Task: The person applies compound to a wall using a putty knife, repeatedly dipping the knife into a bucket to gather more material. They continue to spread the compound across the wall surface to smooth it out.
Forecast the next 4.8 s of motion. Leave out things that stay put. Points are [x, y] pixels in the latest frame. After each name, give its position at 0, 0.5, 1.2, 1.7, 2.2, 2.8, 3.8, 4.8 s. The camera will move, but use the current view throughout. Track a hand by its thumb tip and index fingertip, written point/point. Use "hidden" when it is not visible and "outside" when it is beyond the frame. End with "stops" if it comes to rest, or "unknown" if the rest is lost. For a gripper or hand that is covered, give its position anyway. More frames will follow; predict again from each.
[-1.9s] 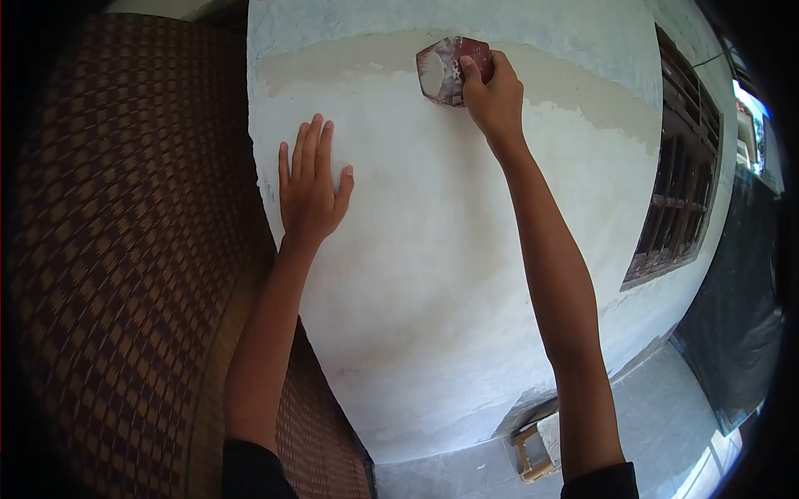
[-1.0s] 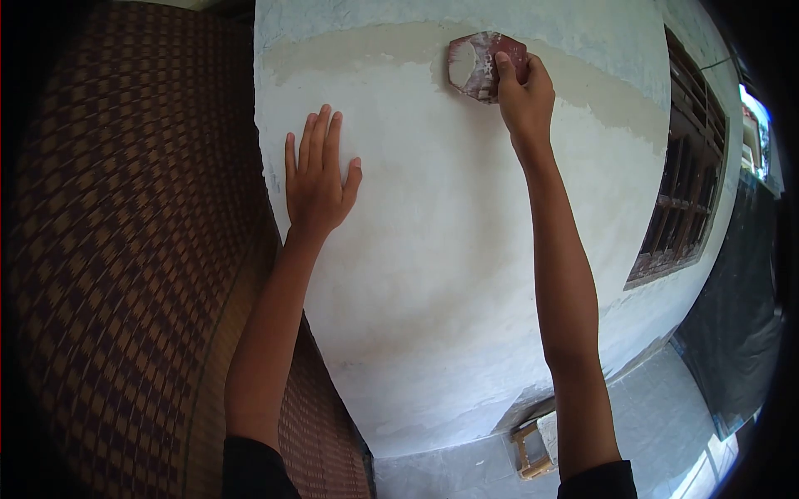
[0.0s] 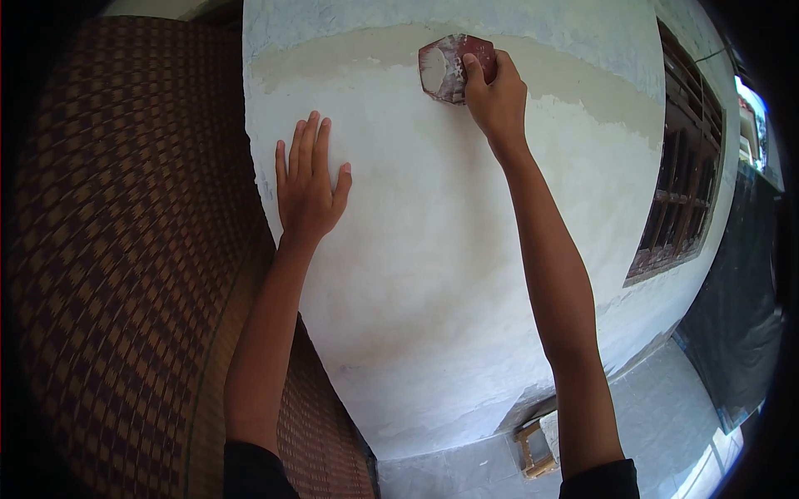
red plastic putty scraper: [456, 69] [491, 73] [554, 105] [604, 287] [627, 405] [590, 430] [584, 436] [578, 442]
right hand: [469, 58]/[480, 61] [503, 63]/[510, 68] [571, 100]/[563, 103] [616, 288]/[610, 278] [634, 404]/[631, 400] [596, 429]/[595, 427] [587, 434]/[584, 435] [578, 439]/[574, 440]

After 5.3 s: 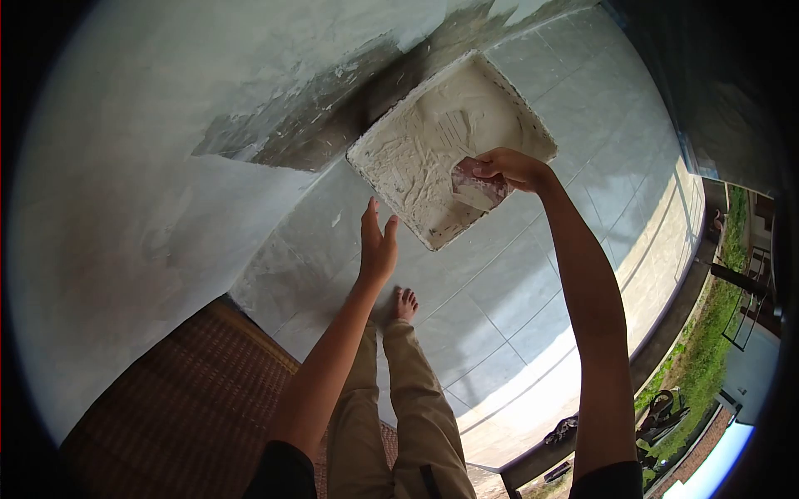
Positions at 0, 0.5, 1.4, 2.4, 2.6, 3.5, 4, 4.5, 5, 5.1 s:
left hand: [391, 217]/[371, 198] [268, 209]/[278, 161] unknown
right hand: [474, 176]/[467, 180] [513, 177]/[478, 146] unknown

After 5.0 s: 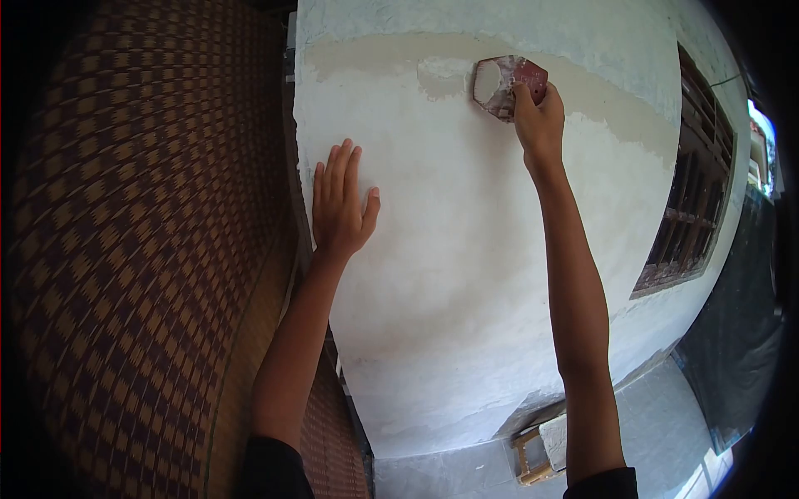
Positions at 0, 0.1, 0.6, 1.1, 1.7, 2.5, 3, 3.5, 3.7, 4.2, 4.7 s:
red plastic putty scraper: [508, 87] [492, 82] [494, 87] [494, 91] [536, 90] [554, 97] [488, 74] [469, 74] [495, 68] [456, 69] [451, 64]
right hand: [516, 83]/[518, 86] [501, 77]/[506, 78] [505, 83]/[509, 81] [504, 88]/[514, 85] [544, 86]/[546, 86] [557, 93]/[560, 93] [506, 74]/[513, 71] [488, 69]/[496, 64] [503, 65]/[510, 63] [469, 62]/[478, 56] [468, 59]/[478, 56]

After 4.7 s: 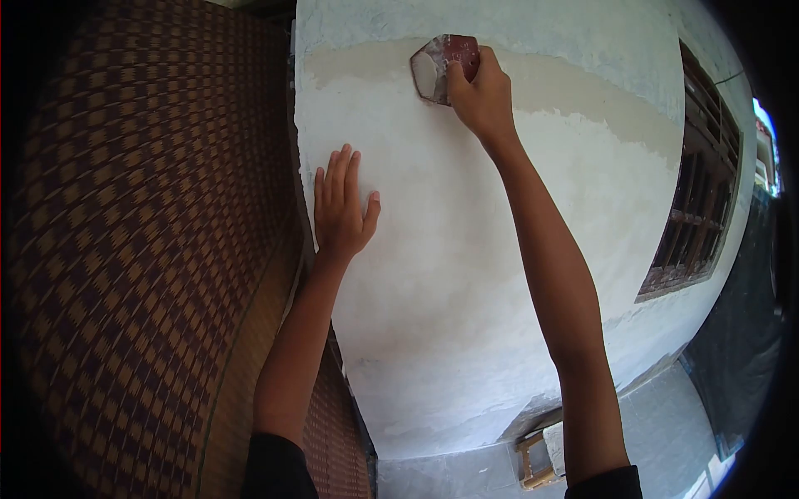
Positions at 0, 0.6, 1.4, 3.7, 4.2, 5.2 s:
red plastic putty scraper: [444, 69] [447, 74] [479, 74] [502, 88] [523, 85] [557, 101]
right hand: [460, 63]/[471, 60] [461, 66]/[473, 63] [486, 72]/[495, 70] [510, 85]/[519, 82] [520, 80]/[529, 79] [551, 95]/[558, 96]

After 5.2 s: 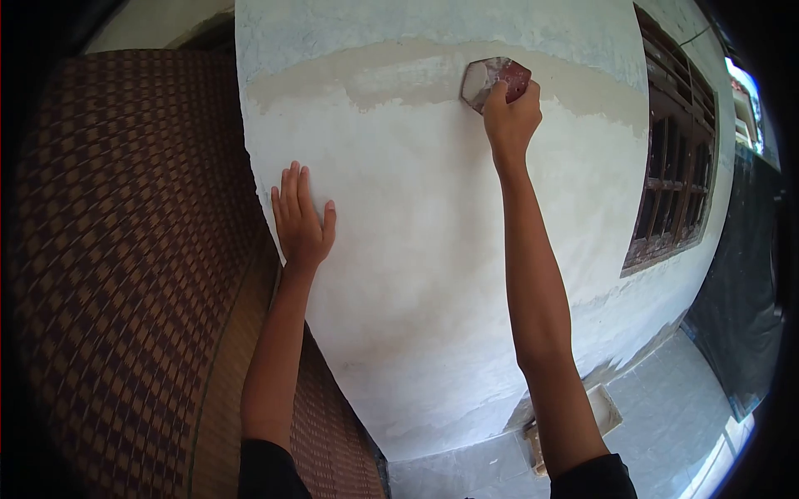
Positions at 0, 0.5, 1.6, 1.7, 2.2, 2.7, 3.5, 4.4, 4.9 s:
red plastic putty scraper: [494, 85] [478, 94] [393, 78] [449, 79] [594, 215] [627, 384] [597, 420] [585, 432] [586, 434]
right hand: [486, 80]/[497, 79] [479, 90]/[491, 88] [407, 79]/[419, 67] [457, 79]/[468, 72] [608, 214]/[601, 207] [634, 382]/[632, 379] [600, 419]/[599, 417] [590, 430]/[585, 430] [593, 432]/[585, 433]

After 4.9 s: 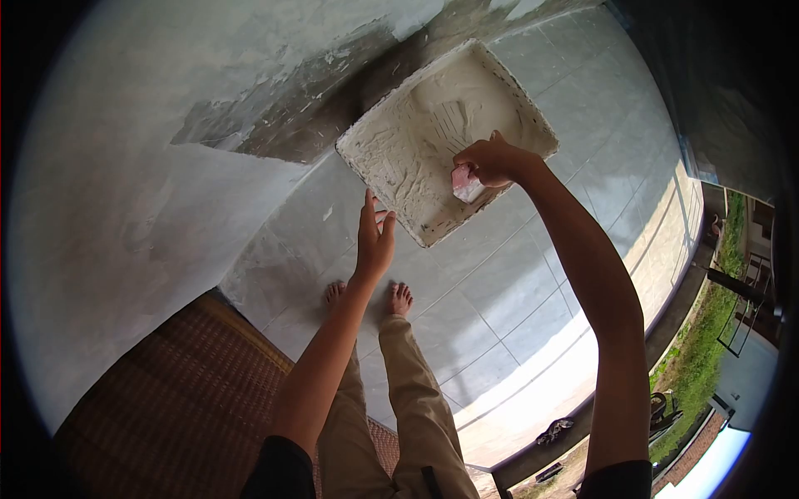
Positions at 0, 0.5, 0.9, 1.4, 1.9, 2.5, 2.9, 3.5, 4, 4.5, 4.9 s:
left hand: [392, 214]/[367, 189] [394, 215]/[370, 190] [393, 217]/[370, 192] [339, 244]/[321, 213] unknown

